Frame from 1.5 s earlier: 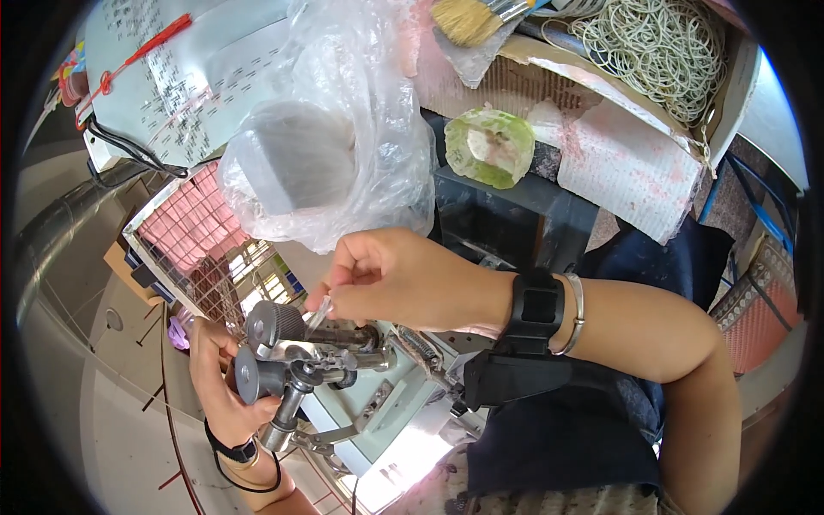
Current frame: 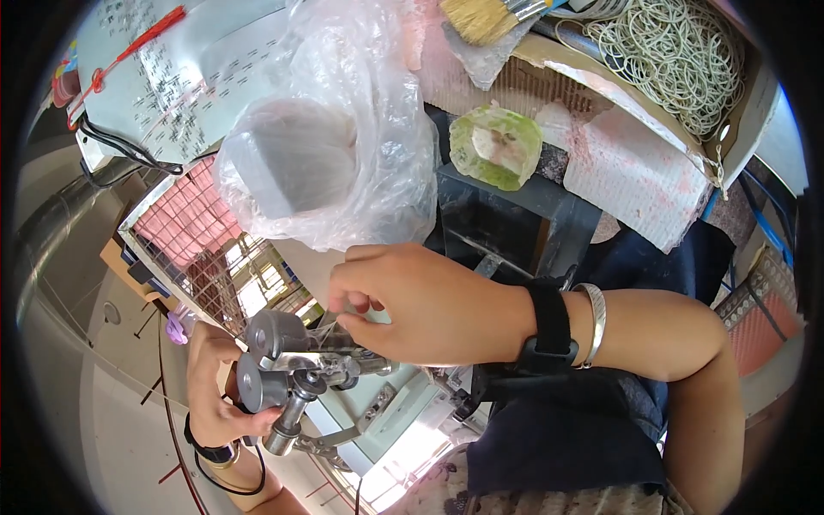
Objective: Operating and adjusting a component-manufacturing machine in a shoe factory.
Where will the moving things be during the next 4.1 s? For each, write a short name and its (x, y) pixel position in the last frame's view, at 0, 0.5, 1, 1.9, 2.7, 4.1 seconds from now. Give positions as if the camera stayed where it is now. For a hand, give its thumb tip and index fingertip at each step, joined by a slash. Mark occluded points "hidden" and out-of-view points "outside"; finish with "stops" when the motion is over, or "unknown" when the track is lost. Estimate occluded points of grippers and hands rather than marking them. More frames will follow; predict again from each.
smooth steel roller: (255, 384) (255, 383) (254, 383) (257, 381) (269, 397) (277, 408)
thin white thread: hidden hidden (314, 327) (286, 158) hidden hidden
left hand: (286, 411)/(238, 363) (278, 414)/(235, 356) (285, 416)/(244, 350) (284, 416)/(247, 350) (317, 428)/(260, 362) (326, 434)/(268, 373)
right hand: (353, 324)/(348, 311) (326, 345)/(331, 329) (323, 330)/(325, 330) (316, 118)/(293, 128) (323, 318)/(319, 310) (298, 311)/(304, 293)

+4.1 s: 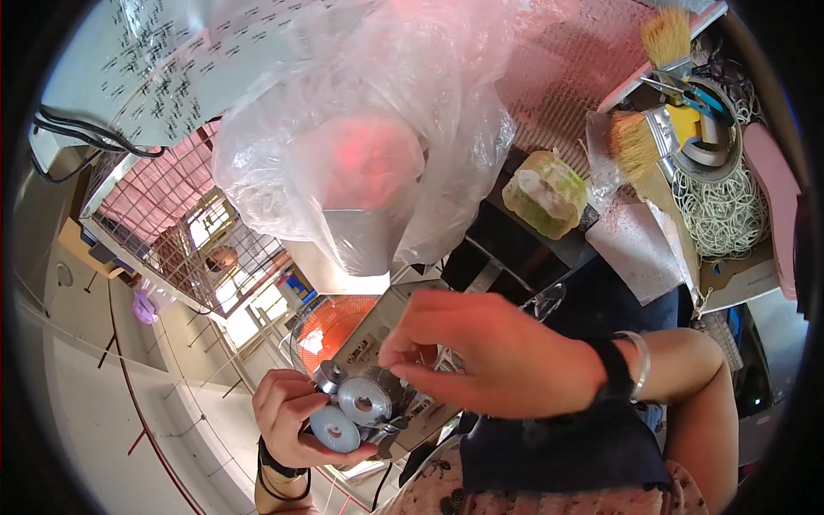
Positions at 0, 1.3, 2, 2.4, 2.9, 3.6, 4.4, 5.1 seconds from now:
right hand: (404, 377)/(401, 355) (381, 336)/(370, 313) (416, 383)/(382, 362) (406, 369)/(391, 352) (450, 404)/(378, 368) (449, 398)/(363, 366) (465, 396)/(388, 366) (458, 406)/(382, 375)

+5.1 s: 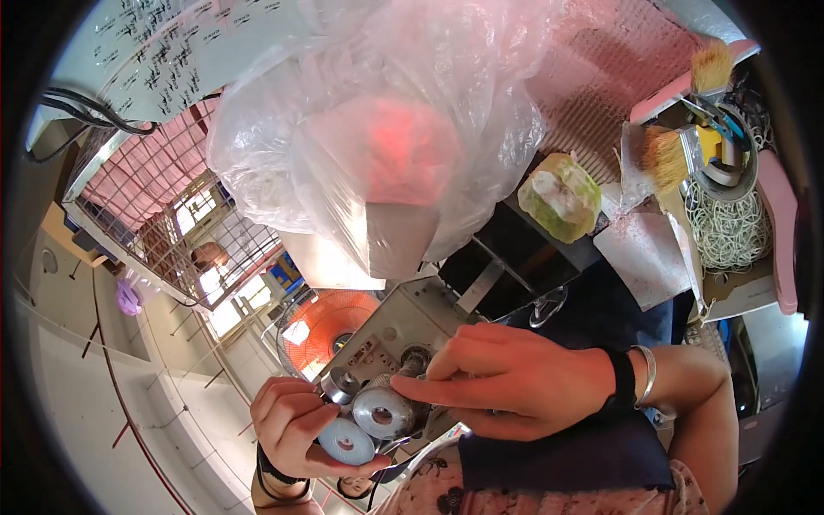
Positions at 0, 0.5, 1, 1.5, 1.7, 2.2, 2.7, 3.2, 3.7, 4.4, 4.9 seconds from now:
smooth steel roller: (346, 442) (356, 438) (357, 437) (348, 439) (346, 441) (340, 430) (330, 421) (330, 424) (330, 426) (330, 425) (325, 419)
knurled steel roller: (384, 411) (388, 410) (386, 409) (386, 409) (386, 409) (377, 400) (359, 379) (362, 387) (363, 389) (361, 388) (371, 395)
left hand: (393, 454)/(333, 415) (395, 445)/(340, 408) (398, 443)/(341, 407) (390, 445)/(335, 411) (390, 449)/(332, 410) (383, 435)/(327, 400) (371, 424)/(308, 414) (366, 438)/(312, 399) (368, 437)/(313, 400) (377, 439)/(303, 400) (362, 433)/(308, 401)
right hand: (475, 413)/(401, 384) (431, 393)/(404, 384) (406, 355)/(400, 352) (404, 314)/(399, 289) (440, 339)/(430, 317) (443, 413)/(402, 395) (463, 399)/(434, 391) (456, 395)/(402, 388) (464, 407)/(419, 398) (456, 407)/(419, 378) (438, 390)/(411, 379)

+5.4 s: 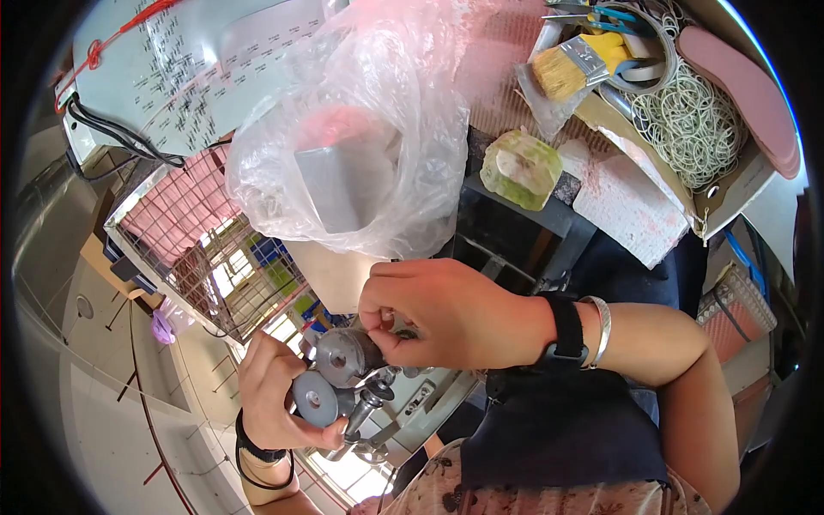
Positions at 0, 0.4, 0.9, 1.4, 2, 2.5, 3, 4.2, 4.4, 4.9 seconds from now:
smooth steel roller: (315, 399) (316, 400) (317, 400) (325, 402) (339, 406) (345, 406) (333, 396) (302, 396) stops
left hand: (353, 413)/(300, 372) (354, 415)/(301, 373) (355, 416)/(301, 374) (361, 418)/(309, 374) (370, 422)/(318, 384) (369, 425)/(321, 388) (358, 410)/(313, 375) (344, 411)/(279, 375) (343, 414)/(278, 376) (350, 418)/(282, 371)
right hand: (383, 339)/(385, 326) (367, 296)/(366, 313) (497, 135)/(455, 95) (405, 355)/(360, 330) (349, 346)/(348, 335) (366, 163)/(401, 204) (441, 277)/(432, 276) (412, 360)/(377, 349) (411, 361)/(386, 351) (404, 342)/(369, 338)

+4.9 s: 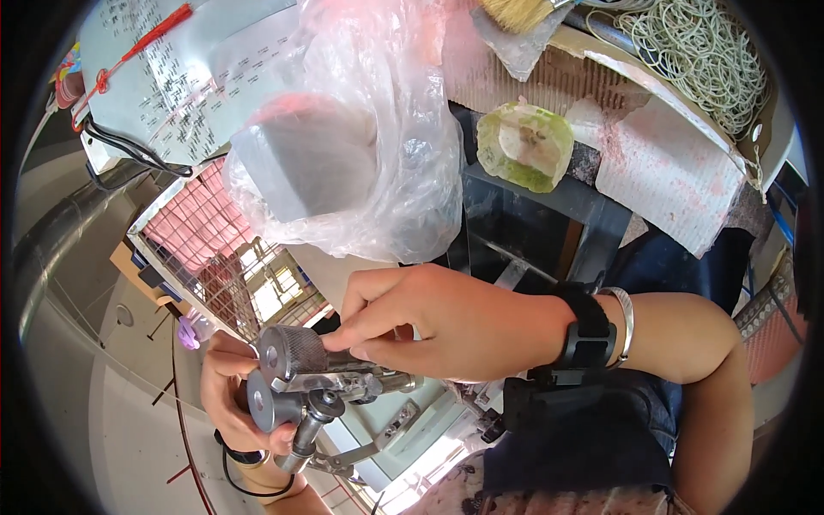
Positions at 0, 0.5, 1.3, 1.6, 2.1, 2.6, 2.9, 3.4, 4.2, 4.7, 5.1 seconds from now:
left hand: (301, 429)/(253, 371) (304, 429)/(256, 371) (314, 434)/(249, 388) (300, 436)/(251, 369) (298, 435)/(253, 368) (296, 434)/(239, 376) (308, 424)/(242, 387) (289, 438)/(245, 370) (294, 441)/(253, 364) (292, 444)/(252, 367) (316, 454)/(253, 380)
right hand: (369, 351)/(329, 343) (337, 353)/(344, 347) (355, 354)/(360, 347) (349, 330)/(354, 327) (348, 297)/(348, 302) (362, 349)/(345, 326) (361, 349)/(358, 334) (377, 341)/(378, 334) (344, 322)/(374, 307) (358, 361)/(347, 344) (359, 345)/(353, 334)

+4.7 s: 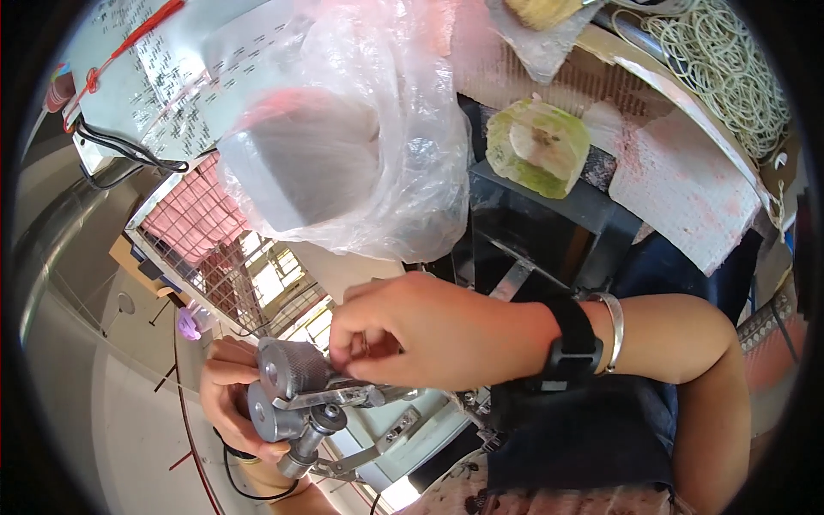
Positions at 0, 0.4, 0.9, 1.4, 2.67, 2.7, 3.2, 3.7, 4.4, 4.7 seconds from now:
left hand: (295, 451)/(253, 372) (319, 460)/(255, 383) (323, 445)/(247, 413) (309, 463)/(256, 388) (318, 446)/(259, 385) (317, 447)/(258, 386) (317, 440)/(260, 384) (326, 442)/(263, 385) (326, 448)/(264, 390) (328, 451)/(264, 390)
right hand: (360, 371)/(349, 354) (361, 355)/(355, 345) (363, 367)/(336, 359) (391, 379)/(340, 363) (348, 375)/(344, 360) (347, 376)/(344, 361) (363, 390)/(349, 372) (340, 330)/(332, 306) (347, 392)/(286, 341) (324, 398)/(285, 351)

